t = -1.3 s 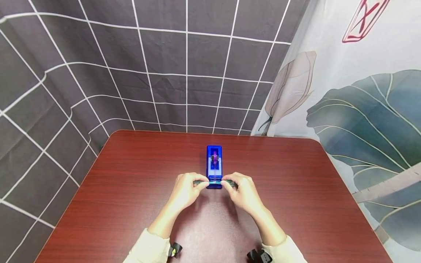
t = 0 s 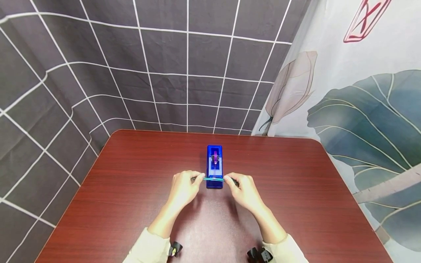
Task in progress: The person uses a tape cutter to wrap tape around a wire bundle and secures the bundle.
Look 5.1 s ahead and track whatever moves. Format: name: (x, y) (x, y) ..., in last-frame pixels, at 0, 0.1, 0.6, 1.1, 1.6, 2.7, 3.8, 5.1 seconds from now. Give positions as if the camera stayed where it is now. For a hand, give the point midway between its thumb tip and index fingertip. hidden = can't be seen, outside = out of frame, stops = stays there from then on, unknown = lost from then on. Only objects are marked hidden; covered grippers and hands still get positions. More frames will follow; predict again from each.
green wire bundle: (214, 179) (214, 179) (215, 179) (215, 180) (215, 180) (215, 181) (217, 180) (216, 191)
left hand: (205, 176) (206, 175) (207, 177) (207, 178) (209, 180) (210, 178) (212, 180) (212, 192)
right hand: (227, 179) (227, 179) (227, 180) (227, 181) (227, 181) (225, 181) (226, 181) (226, 192)

